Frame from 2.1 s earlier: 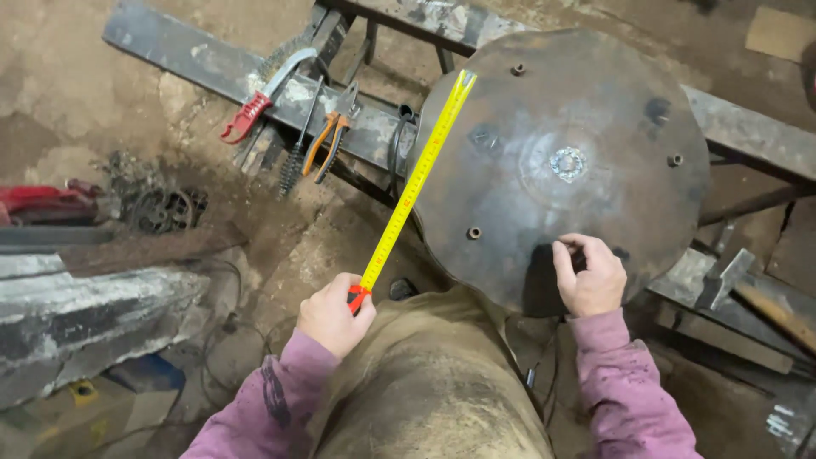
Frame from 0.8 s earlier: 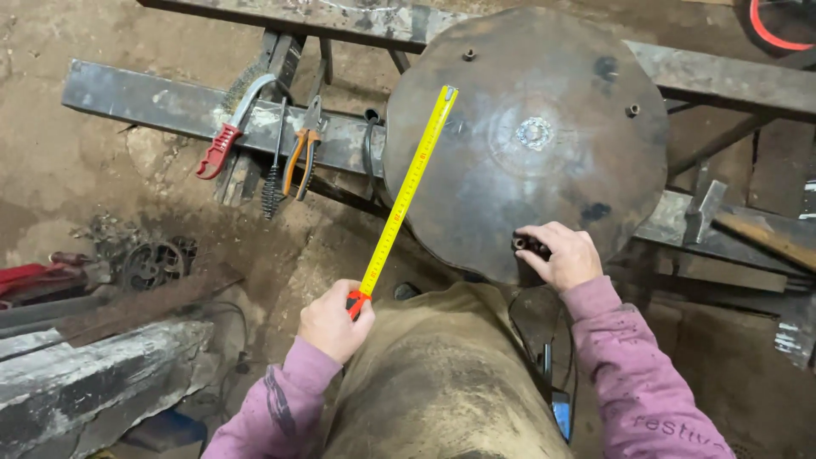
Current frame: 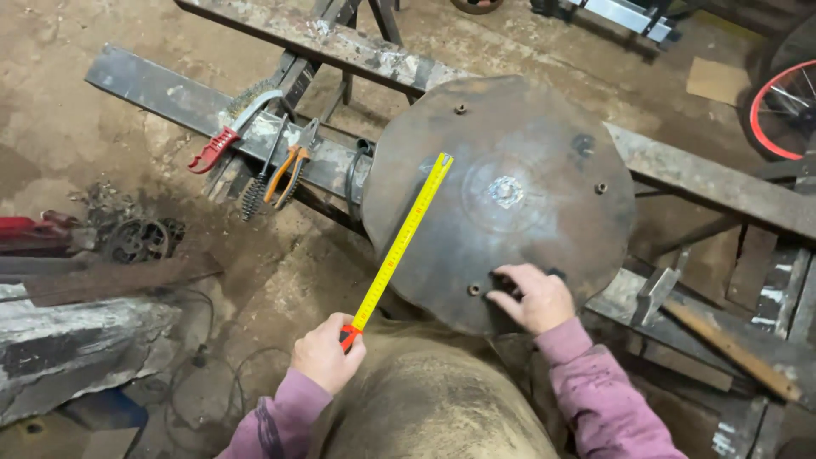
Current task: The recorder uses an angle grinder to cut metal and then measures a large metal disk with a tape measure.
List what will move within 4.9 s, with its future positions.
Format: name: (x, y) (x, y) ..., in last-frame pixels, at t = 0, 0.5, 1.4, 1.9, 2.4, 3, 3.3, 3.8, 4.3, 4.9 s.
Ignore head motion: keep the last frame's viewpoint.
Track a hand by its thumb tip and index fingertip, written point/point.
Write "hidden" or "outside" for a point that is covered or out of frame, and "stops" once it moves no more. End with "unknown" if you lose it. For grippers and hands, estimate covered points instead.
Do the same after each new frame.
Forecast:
tape measure with orange case and yellow blade: (348, 337) (381, 350) (411, 423) (424, 435) (417, 419) stops
small steel nut: (460, 108) (460, 108) (460, 108) (460, 108) (460, 108) (460, 108) (460, 108) (460, 108) (460, 108) (465, 92)
left hand: (359, 337)/(350, 322) (392, 350)/(379, 339) (418, 418)/(406, 407) (429, 431)/(417, 425) (420, 416)/(412, 415) (422, 410)/(414, 409) stops
right hand: (494, 289)/(503, 268) (554, 236)/(564, 228) (490, 286)/(472, 264) (483, 277)/(468, 270) (482, 277)/(470, 268) (482, 276)/(472, 267) (483, 277)/(472, 267) (485, 277)/(472, 270) (488, 234)/(475, 215) (470, 100)/(467, 79)

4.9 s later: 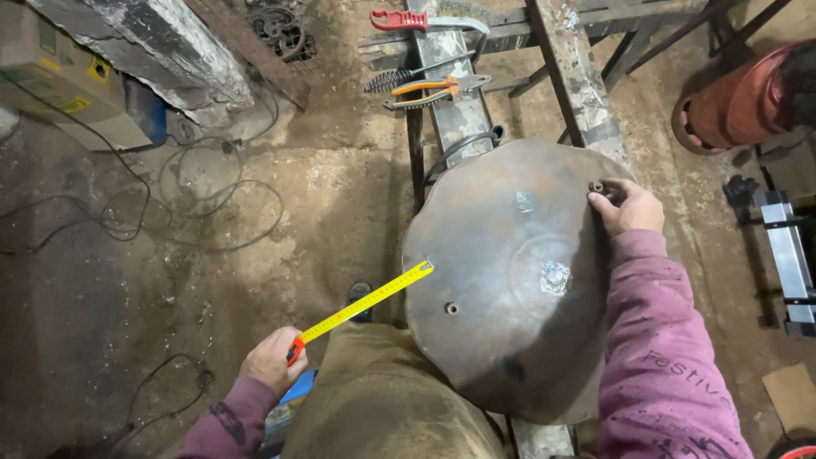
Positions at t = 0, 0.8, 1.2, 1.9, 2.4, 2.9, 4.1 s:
tape measure with orange case and yellow blade: (294, 349) (300, 351) (297, 347) (340, 289) (407, 316) (364, 355) (371, 303)
small steel nut: (595, 187) (575, 185) (561, 189) stops
left hand: (303, 351)/(297, 337) (308, 355)/(301, 339) (306, 348)/(301, 334) (348, 291)/(349, 276) (405, 324)/(412, 311) (363, 361)/(377, 344) (367, 312)/(375, 302)
right hand: (591, 197)/(608, 181) (575, 193)/(583, 181) (604, 206)/(619, 188) (613, 382)/(639, 369) (603, 378)/(625, 360) (564, 417)/(560, 416) (606, 371)/(616, 358)

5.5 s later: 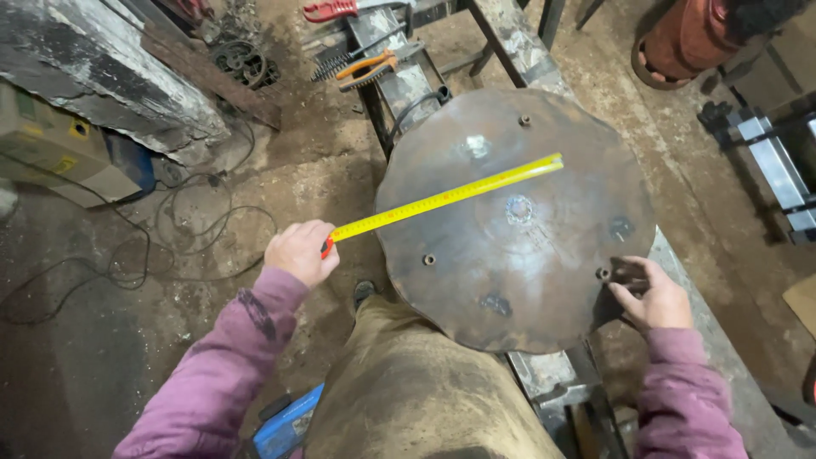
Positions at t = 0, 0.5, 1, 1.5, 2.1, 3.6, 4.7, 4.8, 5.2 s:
tape measure with orange case and yellow blade: (326, 246) (342, 299) (357, 294) (370, 305) (371, 308) (301, 182) (498, 78) (496, 78) (489, 82)
small steel nut: (603, 274) (603, 274) (603, 274) (603, 274) (603, 274) (603, 274) (586, 286) (588, 285) (589, 278)
left hand: (333, 248)/(332, 233) (349, 300)/(339, 290) (362, 297)/(351, 291) (376, 306)/(364, 303) (377, 309)/(365, 306) (307, 184)/(309, 172) (495, 70)/(499, 72) (489, 74)/(494, 75) (481, 78)/(490, 79)
right hand: (611, 284)/(625, 259) (537, 152)/(536, 123) (526, 142)/(518, 118) (524, 146)/(516, 120) (527, 145)/(521, 117) (692, 224)/(706, 219) (578, 291)/(596, 292) stops

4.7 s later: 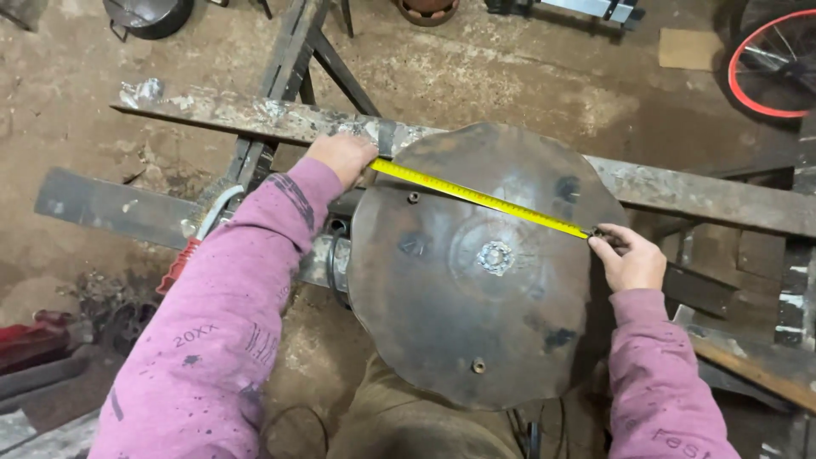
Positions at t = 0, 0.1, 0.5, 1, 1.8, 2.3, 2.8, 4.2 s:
tape measure with orange case and yellow blade: (370, 163) (368, 164) (366, 172) (364, 176) (361, 176) (363, 177) (362, 179) (274, 177)
small steel nut: (598, 233) (598, 231) (596, 229) (596, 226) (591, 220) (593, 219) (593, 217) (582, 211)
left hand: (362, 161)/(366, 159) (361, 168)/(365, 164) (358, 177)/(365, 169) (357, 180)/(360, 174) (355, 180)/(357, 174) (356, 182)/(357, 177) (356, 183)/(357, 179) (266, 189)/(271, 182)
right hand: (593, 239)/(604, 226) (593, 241)/(604, 227) (592, 240)/(601, 227) (592, 237)/(602, 223) (589, 231)/(598, 217) (590, 230)/(600, 214) (590, 229)/(601, 214) (481, 377)/(504, 364)

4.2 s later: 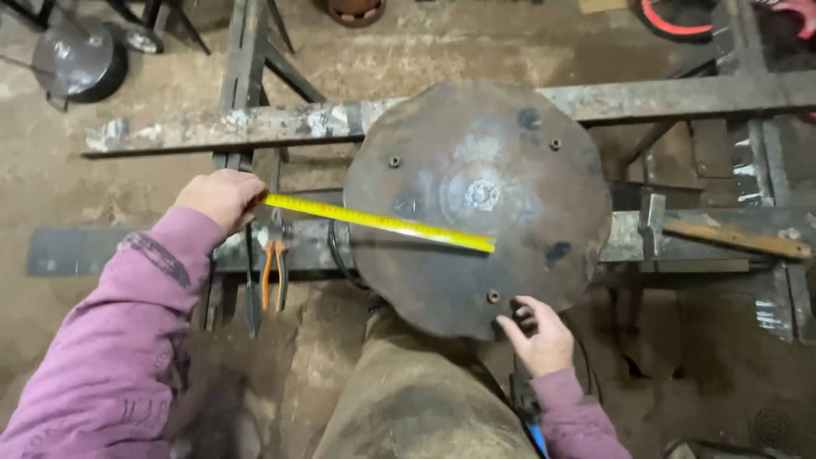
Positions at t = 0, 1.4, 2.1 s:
tape measure with orange case and yellow blade: (260, 198) (331, 153) (283, 148)
small steel nut: (493, 297) (473, 322) (477, 320)
left hand: (255, 211)/(258, 202) (331, 152)/(338, 154) (284, 161)/(290, 149)
right hand: (503, 324)/(520, 305) (473, 331)/(486, 321) (474, 329)/(495, 312)

